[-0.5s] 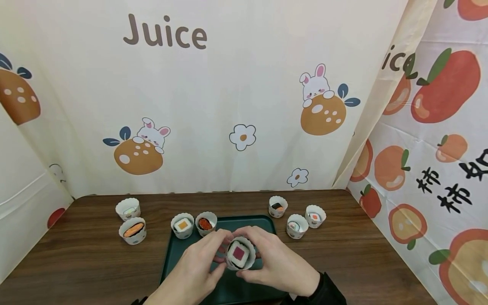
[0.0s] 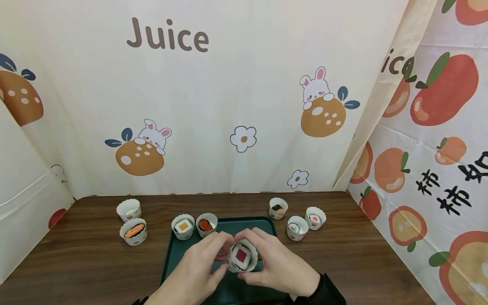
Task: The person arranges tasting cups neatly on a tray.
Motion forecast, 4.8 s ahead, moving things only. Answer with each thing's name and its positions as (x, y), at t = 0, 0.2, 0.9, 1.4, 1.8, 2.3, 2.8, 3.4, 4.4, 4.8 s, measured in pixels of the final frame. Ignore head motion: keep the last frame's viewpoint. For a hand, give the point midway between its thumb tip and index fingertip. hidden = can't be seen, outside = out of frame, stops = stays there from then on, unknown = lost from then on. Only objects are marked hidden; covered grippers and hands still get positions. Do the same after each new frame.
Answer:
paper cup with purple-centered square sushi: (242, 256) (242, 255) (241, 229) (234, 224) stops
left hand: (233, 258) (229, 253) (186, 223) (178, 216) (176, 216) (177, 217) (177, 217) (178, 217) (185, 222) (189, 228)
right hand: (236, 261) (236, 258) (235, 232) (229, 225) (226, 225) (226, 224) (230, 224) (241, 223) (261, 239) (269, 243)

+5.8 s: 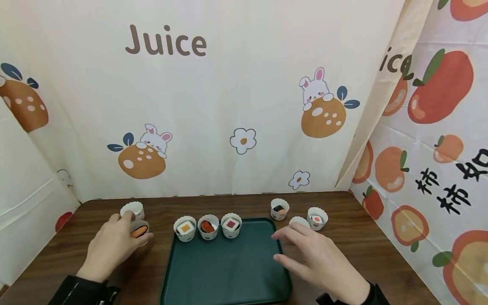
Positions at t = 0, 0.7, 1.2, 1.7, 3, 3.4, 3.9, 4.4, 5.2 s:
paper cup with orange oval sushi: (138, 232) (139, 232) (137, 233) (140, 228) (217, 245) (234, 258) (242, 264) (245, 267) (246, 262)
left hand: (139, 228) (135, 234) (134, 232) (138, 227) (222, 248) (240, 262) (249, 269) (252, 272) (247, 265)
right hand: (273, 253) (277, 251) (279, 248) (280, 247) (278, 247) (271, 251) (262, 260) (256, 268) (252, 266)

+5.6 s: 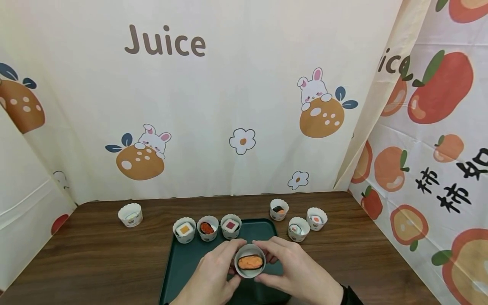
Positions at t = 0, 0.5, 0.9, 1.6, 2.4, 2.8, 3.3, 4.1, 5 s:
paper cup with orange oval sushi: (250, 262) (252, 260) (252, 261) (254, 263) (259, 266) (259, 265) (267, 245) (257, 226) (256, 225)
left hand: (246, 264) (246, 265) (247, 266) (244, 271) (248, 277) (243, 273) (220, 249) (207, 237) (206, 234)
right hand: (251, 265) (250, 264) (250, 264) (250, 266) (250, 266) (251, 266) (258, 245) (252, 226) (252, 225)

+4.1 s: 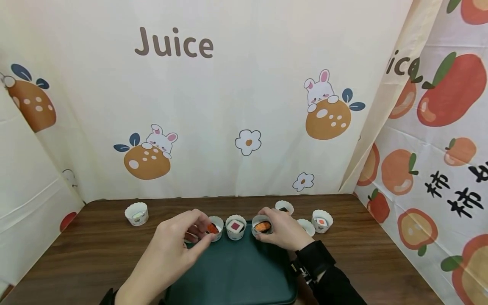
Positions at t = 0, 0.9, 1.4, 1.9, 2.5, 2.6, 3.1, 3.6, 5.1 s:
left hand: (213, 237) (212, 233) (212, 236) (232, 253) (222, 248) (214, 243) (158, 213) (137, 208) (133, 214)
right hand: (257, 228) (257, 226) (262, 221) (257, 231) (255, 253) (255, 255) (263, 257) (261, 264) (261, 261)

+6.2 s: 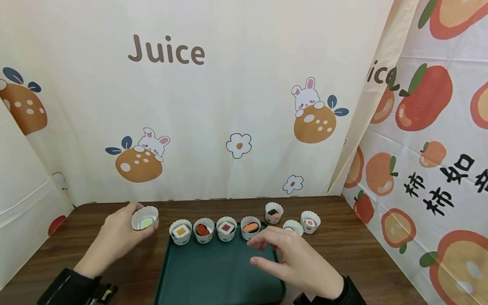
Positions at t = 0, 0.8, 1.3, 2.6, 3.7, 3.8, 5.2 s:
paper cup with green-centered white sushi: (145, 220) (176, 244) (197, 260) (221, 273) (226, 267) (227, 268) (214, 269)
left hand: (147, 220) (183, 246) (204, 263) (226, 277) (223, 275) (224, 275) (184, 236)
right hand: (249, 257) (247, 255) (242, 258) (230, 272) (227, 273) (227, 273) (212, 273)

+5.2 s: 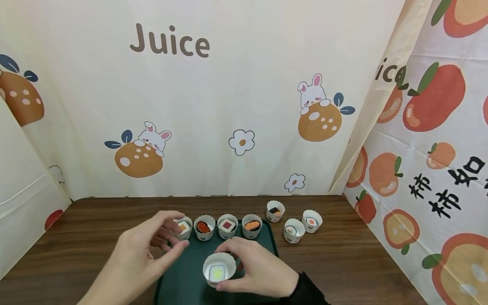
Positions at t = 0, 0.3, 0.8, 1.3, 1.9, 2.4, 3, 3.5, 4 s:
paper cup with green-centered white sushi: (219, 270) (199, 268) (183, 264) (175, 262) stops
left hand: (186, 235) (174, 227) (172, 225) (173, 226) (175, 228) (181, 236) (185, 243) stops
right hand: (214, 272) (196, 271) (180, 267) (176, 262) (180, 258) (190, 254) (214, 249) (241, 235) (269, 219)

